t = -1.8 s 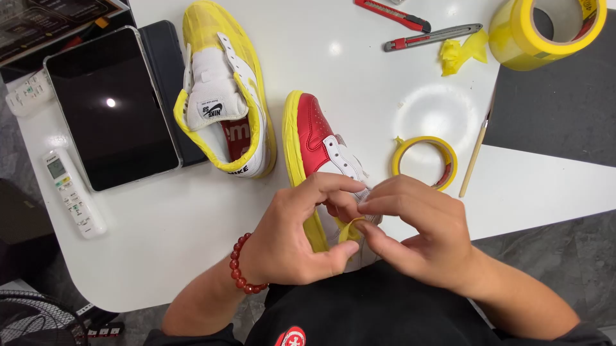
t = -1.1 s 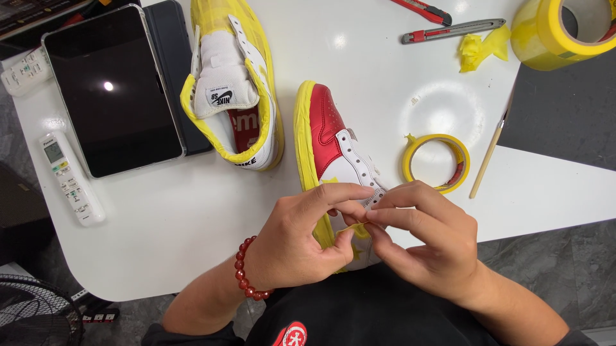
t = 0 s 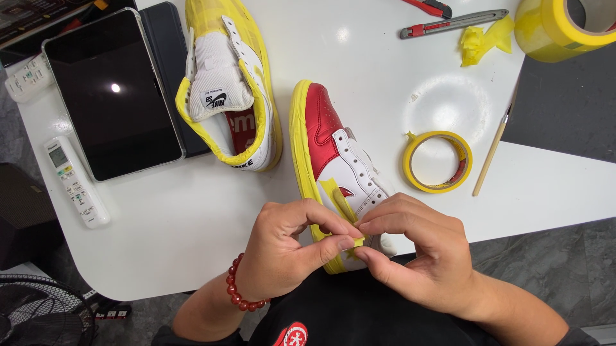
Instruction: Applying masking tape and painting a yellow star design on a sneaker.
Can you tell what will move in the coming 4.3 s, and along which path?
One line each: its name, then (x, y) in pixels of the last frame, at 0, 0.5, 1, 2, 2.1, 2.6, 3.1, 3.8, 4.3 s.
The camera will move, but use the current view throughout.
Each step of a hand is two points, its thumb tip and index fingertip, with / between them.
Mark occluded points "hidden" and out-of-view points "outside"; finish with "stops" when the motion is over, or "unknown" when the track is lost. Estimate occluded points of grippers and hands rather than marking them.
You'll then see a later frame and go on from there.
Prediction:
strip of yellow masking tape: (356, 242) (356, 236) (352, 210) (342, 198) (341, 200) (340, 199) (338, 201) hidden hidden
left hand: (349, 240)/(347, 232) (349, 237)/(344, 223) (341, 204)/(337, 183) (332, 184)/(341, 167) (333, 188)/(341, 169) (332, 182)/(335, 160) (321, 182)/(333, 154) (338, 184)/(334, 169) (333, 190)/(335, 171)
right hand: (365, 249)/(366, 229) (377, 248)/(379, 238) (382, 216)/(389, 203) (362, 223)/(352, 210) (364, 227)/(350, 210) (368, 219)/(347, 210) (360, 229)/(349, 216) (363, 227)/(352, 219) (364, 232)/(358, 219)

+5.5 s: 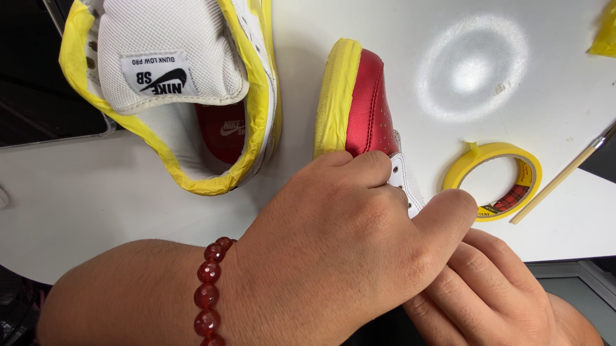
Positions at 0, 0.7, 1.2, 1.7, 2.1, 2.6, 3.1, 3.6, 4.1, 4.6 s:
red-toed white sneaker: (364, 139) (364, 139) (364, 139) (364, 139) (364, 139) (365, 187) (372, 187) (375, 189) stops
strip of yellow masking tape: hidden hidden hidden hidden hidden (382, 247) (387, 239) (390, 238) stops
left hand: (411, 227)/(413, 223) (411, 235)/(406, 231) (415, 229)/(409, 227) (410, 230)/(408, 227) (410, 244)/(432, 206) (350, 258)/(301, 207) (356, 249)/(311, 145) (359, 250)/(320, 142) (362, 248)/(312, 140) (366, 256)/(313, 134)
right hand: (422, 283)/(415, 271) (422, 276)/(412, 267) (415, 278)/(404, 267) (418, 284)/(416, 273) (382, 284)/(396, 258) (389, 298)/(400, 264) (394, 254)/(421, 159) (399, 248)/(420, 163) (401, 252)/(428, 173) (384, 274)/(397, 236)

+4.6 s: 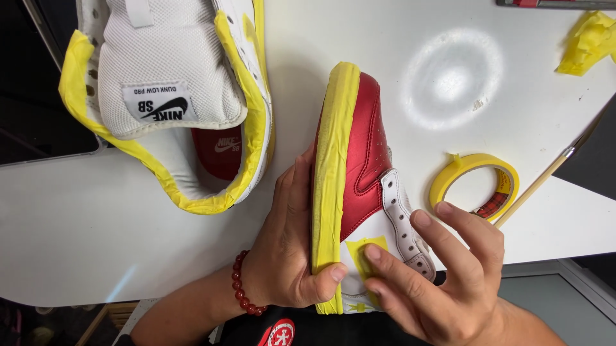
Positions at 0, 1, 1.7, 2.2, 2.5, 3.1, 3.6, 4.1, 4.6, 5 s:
left hand: (346, 270)/(297, 158) (348, 272)/(308, 160) (348, 272)/(314, 163) (350, 268)/(315, 157) (351, 270)/(317, 159) (352, 265)/(317, 154) (351, 268)/(317, 156) stops
right hand: (363, 285)/(375, 249) (383, 319)/(394, 267) outside/(379, 266) outside/(383, 271) (382, 339)/(385, 271) (384, 344)/(388, 275) outside/(385, 272) outside/(390, 256) outside/(378, 253) outside/(379, 249)

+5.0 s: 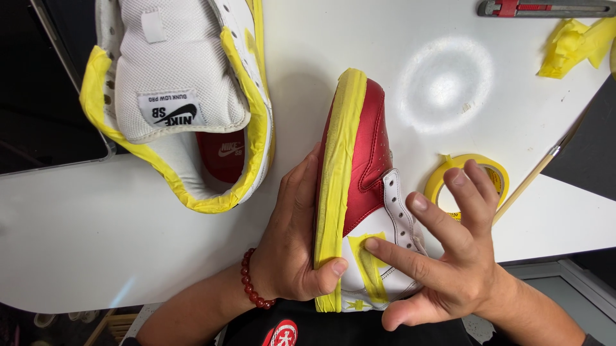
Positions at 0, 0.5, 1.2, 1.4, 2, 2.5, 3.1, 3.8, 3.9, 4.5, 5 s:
red-toed white sneaker: (359, 200) (361, 199) (364, 197) (364, 196) (363, 197) (364, 195) (365, 200) (366, 190) (364, 172) (406, 143) (350, 148)
strip of yellow masking tape: (373, 243) (374, 245) (373, 242) (373, 241) (373, 244) (375, 241) (378, 243) (369, 210) (371, 187) (410, 196) (381, 207)
wooden-handled craft knife: (534, 174) (534, 174) (534, 174) (534, 174) (534, 174) (534, 174) (534, 174) (553, 157) (551, 160) outside (597, 324)
left hand: (345, 264)/(309, 158) (346, 263)/(311, 152) (349, 258)/(314, 153) (349, 259)/(314, 153) (349, 261)/(313, 153) (351, 257)/(313, 151) (347, 260)/(308, 150) (353, 227)/(319, 135) (356, 209)/(314, 114) (386, 224)/(346, 64) (332, 231)/(276, 93)
right hand: (389, 338)/(373, 244) (392, 329)/(381, 238) (388, 345)/(386, 259) outside/(382, 259) outside/(381, 260) outside/(384, 270) outside/(387, 301) (536, 156)/(593, 124) (528, 163)/(580, 129) outside (479, 256)/(500, 245)

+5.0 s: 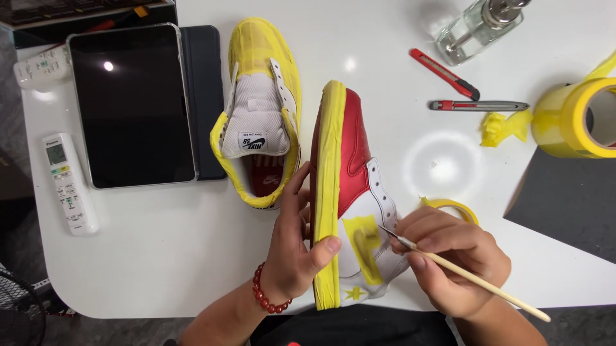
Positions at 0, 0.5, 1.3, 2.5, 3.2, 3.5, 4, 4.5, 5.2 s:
red-toed white sneaker: (346, 197) (345, 206) (344, 209) (347, 205) (348, 200) (347, 200) (345, 199) (354, 206) (352, 223)
strip of yellow masking tape: (366, 233) (362, 235) (357, 243) (355, 230) (353, 224) (352, 224) (350, 224) (361, 229) (365, 253)
wooden-handled craft knife: (462, 272) (455, 235) (437, 239) (526, 218) (549, 236) (577, 242) (570, 239) (584, 256) (436, 233)
left hand: (335, 241)/(306, 168) (330, 235)/(312, 176) (327, 237)/(315, 180) (333, 224)/(320, 177) (339, 215)/(327, 175) (333, 218)/(327, 179) (331, 218)/(325, 177) (336, 220)/(323, 174) (341, 246)/(334, 189)
right hand: (413, 249)/(423, 242) (415, 237)/(421, 234) (400, 249)/(405, 241) (497, 196)/(504, 196) (537, 211)/(540, 216) (556, 213)/(555, 220) (551, 211)/(547, 221) (571, 240)/(556, 238) (392, 250)/(396, 244)

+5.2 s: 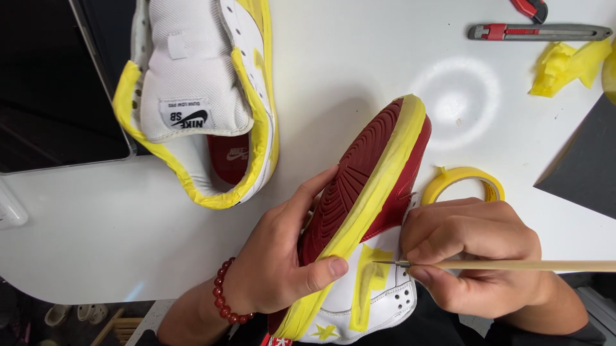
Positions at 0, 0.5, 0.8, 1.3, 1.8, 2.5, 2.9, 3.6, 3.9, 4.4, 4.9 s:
red-toed white sneaker: (361, 223) (366, 215) (366, 216) (367, 216) (372, 214) (375, 212) (376, 211) (379, 211) (378, 212) (367, 187) (363, 183)
strip of yellow masking tape: (379, 269) (381, 262) (380, 263) (382, 262) (388, 263) (390, 263) (392, 262) (394, 269) (393, 273) (390, 257) (392, 253)
wooden-handled craft knife: (496, 264) (487, 264) (488, 265) (488, 268) (491, 272) (488, 276) (487, 277) (496, 281) (501, 282) (422, 287) (412, 281)
left hand: (346, 264)/(336, 168) (349, 257)/(338, 166) (349, 257)/(337, 167) (356, 255)/(337, 167) (361, 254)/(337, 167) (364, 252)/(339, 166) (364, 253)/(339, 166) (359, 261)/(340, 167) (359, 260)/(336, 169) (357, 263)/(310, 163) (354, 271)/(300, 163)
right hand: (417, 267)/(424, 262) (408, 268)/(420, 262) (408, 271)/(418, 264) (411, 272)/(417, 266) (420, 264)/(427, 263) (419, 269)/(420, 264) (421, 265)/(424, 263) (432, 266)/(445, 269) (433, 274)/(451, 272) (414, 296)/(434, 284) (404, 275)/(426, 277)

